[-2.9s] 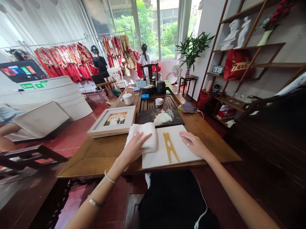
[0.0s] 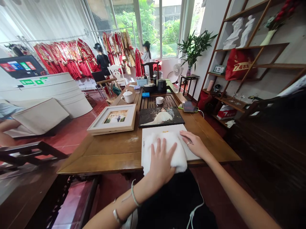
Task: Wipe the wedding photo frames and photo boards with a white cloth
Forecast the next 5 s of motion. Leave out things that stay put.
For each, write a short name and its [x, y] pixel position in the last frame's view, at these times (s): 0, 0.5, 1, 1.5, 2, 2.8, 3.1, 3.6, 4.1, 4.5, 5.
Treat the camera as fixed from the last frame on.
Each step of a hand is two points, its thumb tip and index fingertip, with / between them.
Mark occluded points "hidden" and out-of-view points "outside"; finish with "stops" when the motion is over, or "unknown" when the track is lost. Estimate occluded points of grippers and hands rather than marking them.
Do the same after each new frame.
folded white cloth: [165, 153] [172, 129] [174, 150] [166, 155] [150, 134] [152, 148] [152, 133] [156, 148] [159, 150] [161, 133] [166, 145]
left hand: [174, 167]/[176, 144] [177, 138]/[185, 128] [184, 167]/[190, 147] [172, 166]/[175, 146] [156, 141]/[156, 128] [158, 159]/[158, 141] [159, 139]/[158, 127] [165, 159]/[165, 141] [168, 162]/[166, 142] [168, 140]/[168, 127] [175, 159]/[175, 138]
right hand: [183, 138]/[178, 135] [188, 137]/[182, 136] [189, 139]/[182, 135] [182, 139]/[178, 136] stops

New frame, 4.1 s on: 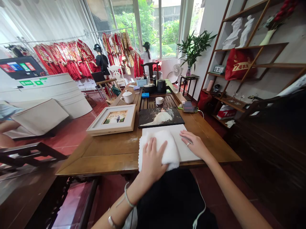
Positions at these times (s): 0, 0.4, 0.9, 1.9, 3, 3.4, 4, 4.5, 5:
folded white cloth: [159, 151] [161, 133] [166, 145] [169, 133] [170, 139] [173, 127] [167, 140] [149, 151] [150, 135]
left hand: [168, 162]/[166, 143] [168, 141]/[167, 127] [174, 160]/[175, 139] [178, 140]/[176, 129] [179, 151]/[179, 136] [177, 135]/[182, 126] [167, 153]/[175, 139] [156, 163]/[157, 144] [158, 143]/[157, 130]
right hand: [182, 139]/[178, 136] [182, 139]/[177, 135] [182, 139]/[178, 136] [186, 141]/[178, 135] [187, 139]/[178, 134] stops

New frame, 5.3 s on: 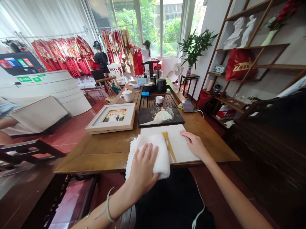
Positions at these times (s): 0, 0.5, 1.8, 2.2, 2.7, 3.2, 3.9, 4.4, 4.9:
folded white cloth: [148, 158] [149, 134] [149, 138] [157, 132] [159, 157] [161, 132] [177, 160] [167, 136] [170, 125]
left hand: [158, 170]/[157, 147] [157, 141]/[155, 128] [158, 144]/[156, 131] [166, 138]/[163, 128] [170, 174]/[169, 148] [172, 140]/[168, 129] [192, 176]/[183, 149] [173, 146]/[174, 132] [169, 131]/[179, 126]

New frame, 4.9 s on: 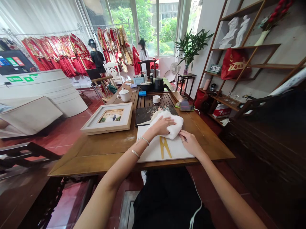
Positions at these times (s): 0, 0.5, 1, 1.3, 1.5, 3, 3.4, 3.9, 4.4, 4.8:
folded white cloth: [167, 125] [154, 136] [146, 142] [148, 135] [149, 134] [150, 139] [144, 149] [151, 133] [147, 152] [155, 150]
left hand: [166, 131]/[176, 125] [154, 144]/[164, 132] [150, 153]/[153, 136] [154, 142]/[152, 128] [155, 142]/[152, 127] [153, 148]/[153, 133] [145, 159]/[146, 140] [157, 140]/[152, 127] [149, 165]/[150, 144] [159, 160]/[157, 140]

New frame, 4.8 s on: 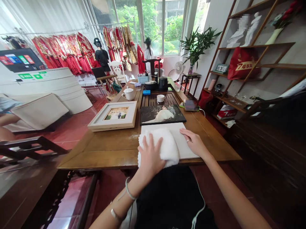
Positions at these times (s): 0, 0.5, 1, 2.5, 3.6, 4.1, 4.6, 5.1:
folded white cloth: [159, 148] [165, 130] [175, 145] [156, 128] [151, 131] [151, 150] [150, 131] [151, 132]
left hand: [163, 158]/[161, 139] [170, 138]/[168, 126] [185, 157]/[176, 138] [160, 135]/[161, 125] [156, 138]/[154, 126] [151, 162]/[154, 142] [154, 138]/[152, 126] [154, 140]/[153, 128]

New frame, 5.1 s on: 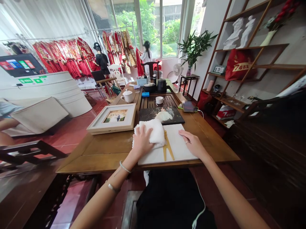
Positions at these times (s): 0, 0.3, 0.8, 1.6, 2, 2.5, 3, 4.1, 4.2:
folded white cloth: [150, 134] [150, 151] [149, 134] [149, 145] [153, 148] [160, 132] [165, 135] [170, 128] [171, 127]
left hand: [153, 142]/[152, 130] [150, 162]/[152, 144] [153, 142]/[151, 129] [152, 155]/[153, 138] [155, 159]/[156, 140] [163, 139]/[163, 127] [169, 144]/[167, 133] [169, 135]/[175, 126] [170, 134]/[176, 126]

